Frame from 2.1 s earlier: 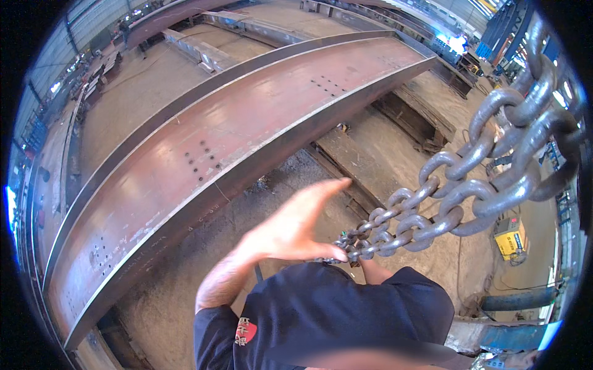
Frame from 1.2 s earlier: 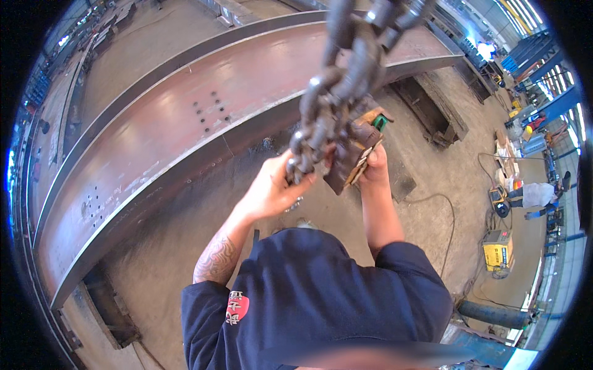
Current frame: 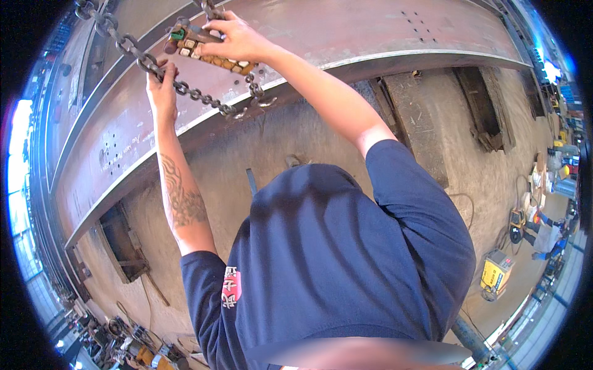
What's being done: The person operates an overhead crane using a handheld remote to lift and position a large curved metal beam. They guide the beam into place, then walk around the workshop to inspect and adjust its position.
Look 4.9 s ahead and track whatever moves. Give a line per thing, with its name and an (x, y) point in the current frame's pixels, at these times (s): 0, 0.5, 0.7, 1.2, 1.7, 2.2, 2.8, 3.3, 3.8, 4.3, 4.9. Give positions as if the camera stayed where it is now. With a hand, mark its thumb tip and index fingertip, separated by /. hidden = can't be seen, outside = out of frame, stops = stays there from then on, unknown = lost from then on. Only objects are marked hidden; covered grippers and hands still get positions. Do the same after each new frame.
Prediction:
handheld crane remote control: (208, 48) (218, 29) (214, 39) (202, 72) (250, 80) (283, 86) (293, 81) (294, 85) (293, 90) (291, 91) (289, 96)
steel lifting chain with hook: (153, 68) (148, 61) (151, 72) outside (219, 30) (213, 53) (156, 126) (159, 130) (167, 115) (185, 77) (174, 72)
steel lifting chain with hook: (227, 32) (237, 22) (223, 8) outside (251, 17) (338, 4) (333, 24) (316, 34) (309, 35) (307, 25) (323, 25)
left hand: (172, 65)/(168, 62) (141, 62)/(157, 58) (145, 70)/(163, 65) (211, 50)/(214, 35) (251, 65)/(250, 60) (242, 94)/(242, 89) (218, 143)/(217, 141) (215, 156)/(213, 153) (220, 147)/(217, 145) (201, 98)/(198, 100) (184, 99)/(182, 101)
right hand: (199, 55)/(204, 31) (210, 34)/(210, 16) (222, 55)/(224, 32) (217, 85)/(207, 62) (262, 94)/(255, 68) (296, 101)/(291, 76) (301, 95)/(306, 78) (299, 96)/(305, 77) (300, 101)/(305, 86) (290, 104)/(301, 85) (288, 104)/(299, 89)

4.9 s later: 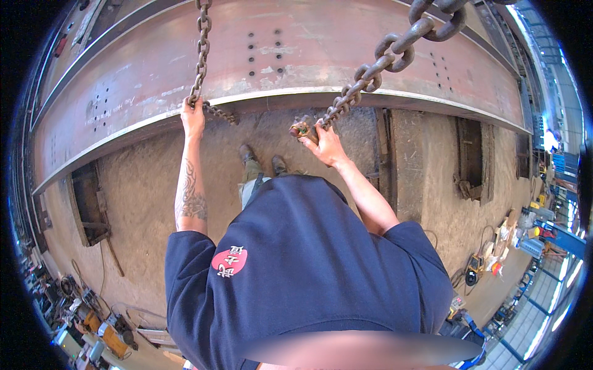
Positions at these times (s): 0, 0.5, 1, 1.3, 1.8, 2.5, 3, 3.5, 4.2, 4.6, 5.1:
handheld crane remote control: (305, 130) (302, 125) (302, 124) (303, 124) (293, 121) (252, 108) (251, 122) (282, 138) (385, 112) (432, 136) (402, 112)
steel lifting chain with hook: (201, 72) (232, 68) (164, 97) (199, 63) (297, 159) stops
steel lifting chain with hook: (363, 81) (377, 82) (342, 77) (341, 82) (313, 70) outside (177, 8) outside (358, 100) (412, 104) (379, 107)
left hand: (200, 97)/(196, 98) (217, 99)/(210, 95) (218, 117)/(208, 109) (228, 108)/(202, 110) (312, 150)/(316, 145) (272, 136)/(279, 131) (281, 148)/(281, 133) (278, 136)/(279, 122) (326, 110)/(316, 112) (389, 84)/(377, 72) (348, 133)/(335, 124)
right hand: (303, 141)/(315, 125) (301, 139)/(311, 118) (301, 136)/(310, 117) (300, 138)/(308, 122) (288, 110)/(291, 101) (245, 95)/(254, 86) (234, 121)/(243, 100) (273, 132)/(283, 113) (383, 95)/(397, 83) (439, 120)/(449, 114) (400, 103)/(409, 92)

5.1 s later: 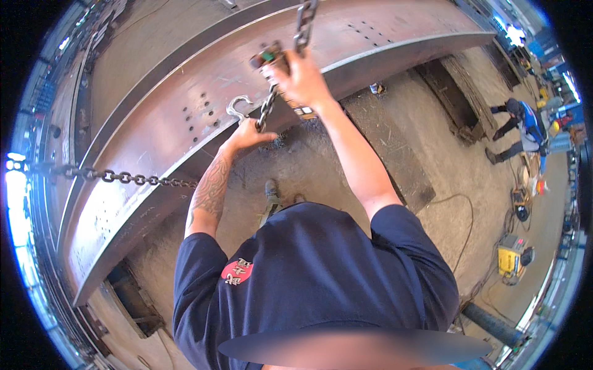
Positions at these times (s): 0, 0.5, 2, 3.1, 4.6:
handheld crane remote control: (283, 79) (207, 169) (258, 134) (308, 144) (347, 203)
steel lifting chain with hook: (273, 92) (171, 153) (183, 109) (182, 70) (165, 106)
large reddish steel I-beam: (213, 106) (213, 106) (213, 106) (213, 106) (198, 104)
left hand: (273, 137)/(260, 136) (269, 148)/(280, 143) (256, 127)/(237, 104) (250, 81)/(252, 85) (187, 98)/(193, 87)
right hand: (267, 72)/(279, 56) (214, 185)/(216, 158) (251, 120)/(250, 110) (301, 143)/(306, 128) (346, 200)/(344, 193)

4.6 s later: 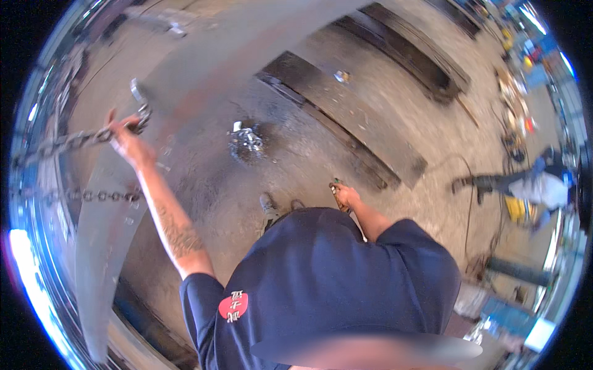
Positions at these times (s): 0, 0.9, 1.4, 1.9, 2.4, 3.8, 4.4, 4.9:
handheld crane remote control: (339, 196) (348, 203) (332, 186) (321, 184) (303, 167) (290, 165) (279, 137) (264, 136)
steel lifting chain with hook: (97, 136) (89, 124) (75, 117) (89, 94) (89, 104) (53, 92) (62, 89) (68, 78)
large reddish steel I-beam: (158, 129) (143, 127) (136, 122) (151, 112) (155, 103) (151, 84) (134, 104) (137, 103)
left hand: (115, 120)/(124, 108) (109, 100)/(120, 100) (98, 98)/(101, 97) (107, 78)/(116, 85) (102, 89)/(106, 97) (65, 75)/(69, 81) (55, 78)/(59, 84) (56, 65)/(59, 71)
right hand: (338, 193)/(334, 185) (346, 203)/(343, 198) (330, 184)/(327, 175) (320, 183)/(316, 175) (300, 164)/(298, 158) (290, 168)/(287, 160) (278, 139)/(275, 130) (260, 133)/(261, 129)

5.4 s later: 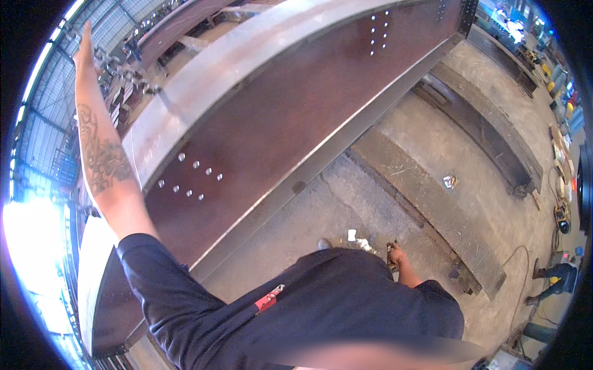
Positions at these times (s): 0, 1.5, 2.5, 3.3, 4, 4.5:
handheld crane remote control: (393, 256) (386, 230) (394, 238) (390, 241) (391, 239) (383, 240)
large reddish steel I-beam: (227, 157) (228, 183) stops
left hand: (94, 19)/(91, 35) (325, 278)/(319, 280) (329, 279)/(325, 283) (333, 285)/(328, 288) (331, 283)/(326, 287) (328, 312)/(325, 316)
right hand: (388, 251)/(388, 244) (385, 237)/(387, 228) (385, 234)/(390, 237) (387, 241)/(393, 242) (389, 246)/(391, 243) (377, 242)/(373, 236)

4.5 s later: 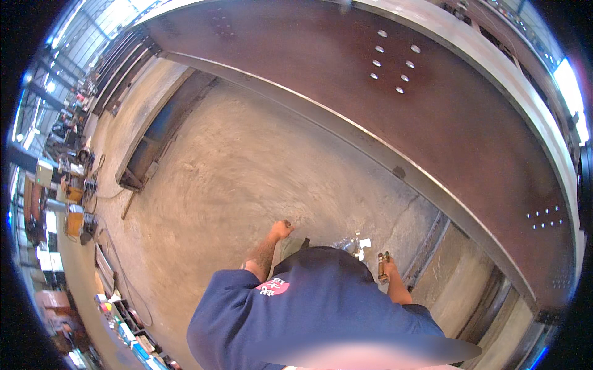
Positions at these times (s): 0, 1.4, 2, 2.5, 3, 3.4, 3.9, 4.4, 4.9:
handheld crane remote control: (384, 266) (173, 207) (169, 218) (154, 225) (111, 240) (120, 240) (103, 234) (78, 210) (92, 220)
left hand: (295, 228)/(289, 226) (193, 283)/(197, 288) (153, 290)/(156, 293) (127, 274)/(131, 278) (125, 291)/(128, 292) (107, 285)/(109, 288) (91, 255)/(93, 257) (81, 211)/(82, 213) (76, 208)/(76, 210)
right hand: (382, 260)/(386, 255) (170, 211)/(169, 209) (167, 225)/(173, 221) (153, 230)/(156, 229) (111, 242)/(114, 239) (118, 244)/(121, 241) (102, 236)/(104, 236) (80, 212)/(80, 210) (90, 223)/(92, 224)

